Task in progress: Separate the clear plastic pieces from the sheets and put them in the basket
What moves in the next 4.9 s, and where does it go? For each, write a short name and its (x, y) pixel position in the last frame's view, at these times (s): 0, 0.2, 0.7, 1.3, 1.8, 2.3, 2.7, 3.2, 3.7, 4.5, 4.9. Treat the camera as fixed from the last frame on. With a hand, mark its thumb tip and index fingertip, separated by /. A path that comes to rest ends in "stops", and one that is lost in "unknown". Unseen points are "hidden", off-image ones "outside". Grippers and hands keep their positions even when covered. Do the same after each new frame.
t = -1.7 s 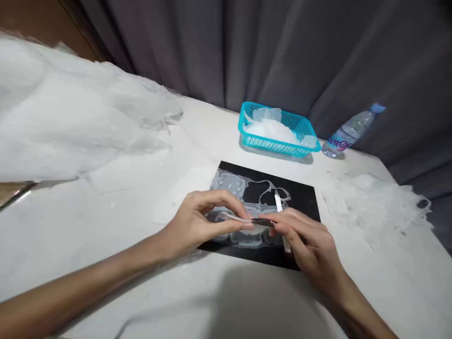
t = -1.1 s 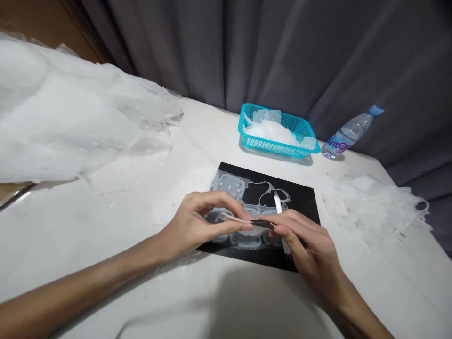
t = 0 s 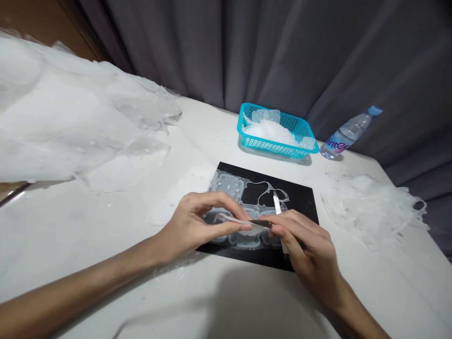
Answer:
pink thread snips: (266, 224) (272, 220) (267, 224) (268, 225) (265, 227) (264, 227) (266, 224) (309, 182) (318, 182) (320, 192) (320, 192)
clear plastic piece: (236, 220) (236, 220) (236, 221) (237, 222) (237, 223) (236, 224) (236, 223) (237, 222) (240, 225) (251, 223) (254, 215)
left hand: (248, 229)/(244, 224) (248, 229)/(245, 224) (247, 231)/(244, 226) (246, 231)/(239, 231) (246, 230)/(243, 232) (245, 229)/(236, 233) (248, 231)/(237, 231) (247, 230)/(243, 225) (250, 225)/(251, 213) (248, 208)/(247, 202) (247, 211)/(243, 208)
right hand: (277, 227)/(258, 223) (280, 223)/(264, 215) (276, 226)/(258, 216) (277, 226)/(259, 218) (274, 230)/(258, 219) (274, 231)/(256, 220) (276, 230)/(259, 220) (317, 184)/(307, 186) (318, 184)/(318, 183) (263, 214)/(256, 213) (268, 208)/(262, 209)

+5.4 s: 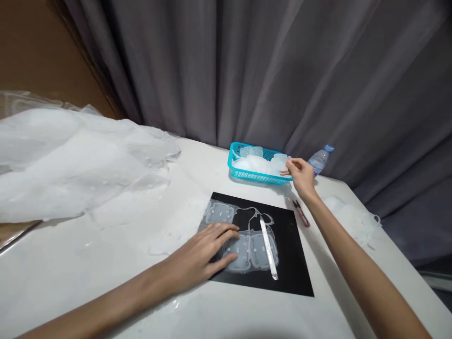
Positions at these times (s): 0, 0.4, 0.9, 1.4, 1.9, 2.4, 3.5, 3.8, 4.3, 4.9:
white craft knife: (268, 248) (268, 248) (274, 253) (290, 256) (270, 238) (260, 234) (253, 247) (254, 253) (256, 263) (277, 210)
clear molded plastic sheet: (239, 238) (237, 236) (235, 238) (240, 242) (238, 241) (231, 247) stops
left hand: (236, 256)/(242, 240) (238, 264)/(251, 246) (225, 239)/(229, 216) (234, 244)/(234, 217) (229, 256)/(235, 242) (227, 263)/(235, 241) (228, 260)/(235, 243) (229, 261)/(236, 241) (225, 259)/(235, 241) (228, 257)/(230, 235)
right hand: (286, 155)/(284, 162) (266, 207)/(268, 199) (271, 248)/(265, 218) (285, 251)/(273, 223) (264, 236)/(263, 228) (237, 229)/(238, 231) (237, 238)/(236, 242) (238, 240)/(236, 243) (237, 241)/(225, 233) (253, 202)/(247, 204)

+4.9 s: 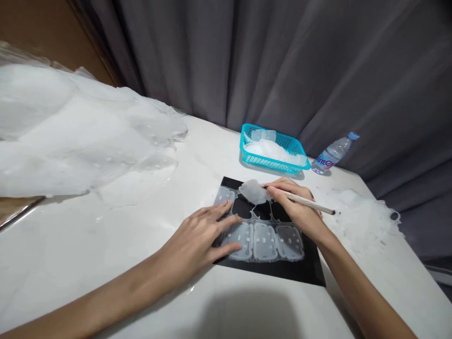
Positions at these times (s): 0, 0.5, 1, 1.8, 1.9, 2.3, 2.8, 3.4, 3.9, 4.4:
white craft knife: (302, 201) (303, 198) (277, 222) (274, 229) (270, 236) (288, 208) (278, 225) (289, 203) (273, 227) (257, 230)
clear molded plastic sheet: (255, 230) (255, 230) (255, 230) (255, 230) (255, 230) (255, 230) (255, 230) (255, 238) (247, 242) (246, 243)
small stack of clear plastic pieces: (253, 192) (237, 208) (231, 202) (227, 211) (223, 204) (223, 202) (228, 212) hidden hidden hidden
left hand: (240, 244)/(240, 221) (247, 207)/(242, 212) (242, 197)/(236, 201) (244, 205)/(237, 206) (231, 187)/(223, 191) (240, 189)/(235, 196) (243, 198)/(241, 202) (242, 247)/(248, 216) (226, 230)/(233, 209) (232, 232)/(234, 210)
right hand: (270, 189)/(262, 191) (268, 191)/(256, 186) (250, 210)/(248, 216) (244, 215)/(245, 220) (242, 220)/(242, 226) (270, 185)/(264, 188) (246, 203)/(247, 208) (277, 186)/(276, 192) (241, 218)/(244, 221) (232, 223)/(236, 228)

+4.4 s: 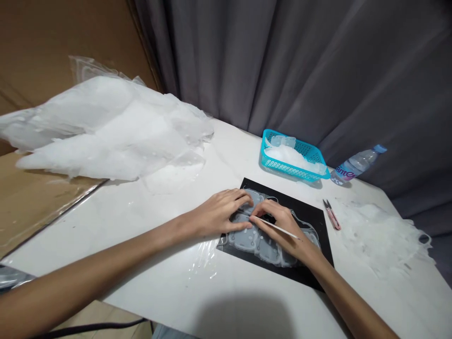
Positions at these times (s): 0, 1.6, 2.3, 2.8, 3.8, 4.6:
white craft knife: (275, 227) hidden (312, 198) (310, 199) (350, 193) (326, 240)
clear molded plastic sheet: (265, 237) (276, 234) (279, 237) (279, 237) (278, 235) (269, 218)
left hand: (252, 226)/(253, 206) (250, 222)/(244, 224) (267, 208)/(267, 209) (266, 208)/(264, 214) (254, 237)/(262, 208) (236, 196)/(247, 189)

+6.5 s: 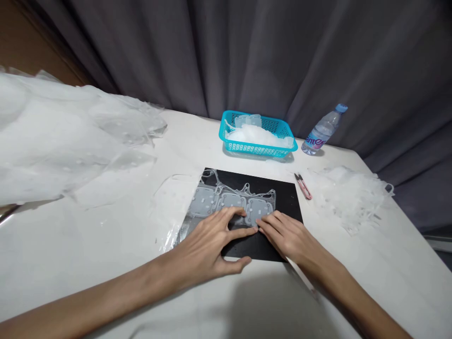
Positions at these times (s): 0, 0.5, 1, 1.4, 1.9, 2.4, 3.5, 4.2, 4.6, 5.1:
white craft knife: (297, 269) (295, 238) (298, 251) (307, 236) (285, 232) (286, 238) (318, 224) (303, 222) (302, 232) (311, 223)
clear molded plastic sheet: (230, 203) (225, 202) (227, 210) (226, 211) (221, 216) (220, 222) (221, 223) (223, 223) (205, 210) (226, 220)
left hand: (246, 257)/(258, 228) (246, 244)/(254, 226) (258, 213)/(257, 196) (252, 203)/(243, 200) (254, 201)/(245, 193) (256, 207)/(250, 208) (253, 198)/(245, 203) (256, 198)/(246, 206) (258, 207)/(252, 211) (254, 197)/(251, 207)
right hand: (266, 229)/(255, 223) (265, 226)/(252, 220) (266, 232)/(251, 223) (289, 201)/(274, 202) (260, 210)/(257, 216) (257, 214)/(254, 217) (291, 199)/(275, 208) (266, 205)/(265, 209) (263, 205)/(264, 211) (277, 198)/(272, 200)

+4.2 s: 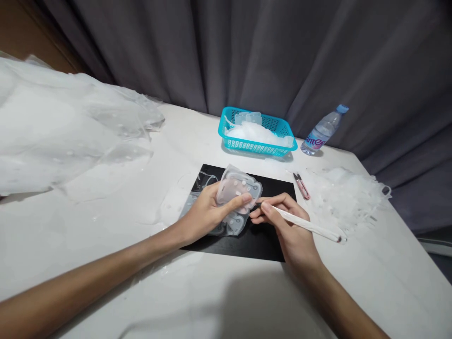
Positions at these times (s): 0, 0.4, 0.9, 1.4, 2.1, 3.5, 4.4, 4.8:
white craft knife: (302, 222) (300, 232) (309, 223) (268, 251) (259, 248) (331, 191) (253, 279) (278, 234)
clear molded plastic sheet: (219, 221) (202, 207) (222, 218) (216, 222) (213, 225) (249, 215) (211, 195) (211, 195)
small stack of clear plastic pieces: (239, 190) (241, 197) (239, 193) (239, 192) (240, 198) (235, 206) (240, 225) (237, 221)
left hand: (254, 196)/(243, 204) (256, 206)/(249, 210) (252, 195)/(248, 206) (253, 198)/(249, 205) (256, 200)/(245, 212) (251, 218)/(248, 201) (255, 209)/(254, 217) (251, 212)/(245, 211)
right hand: (264, 204)/(263, 207) (261, 203)/(262, 209) (276, 197)/(270, 199) (255, 218)/(254, 209) (254, 217)/(256, 222) (321, 172)/(320, 182) (242, 241)/(241, 233) (254, 215)/(251, 223)

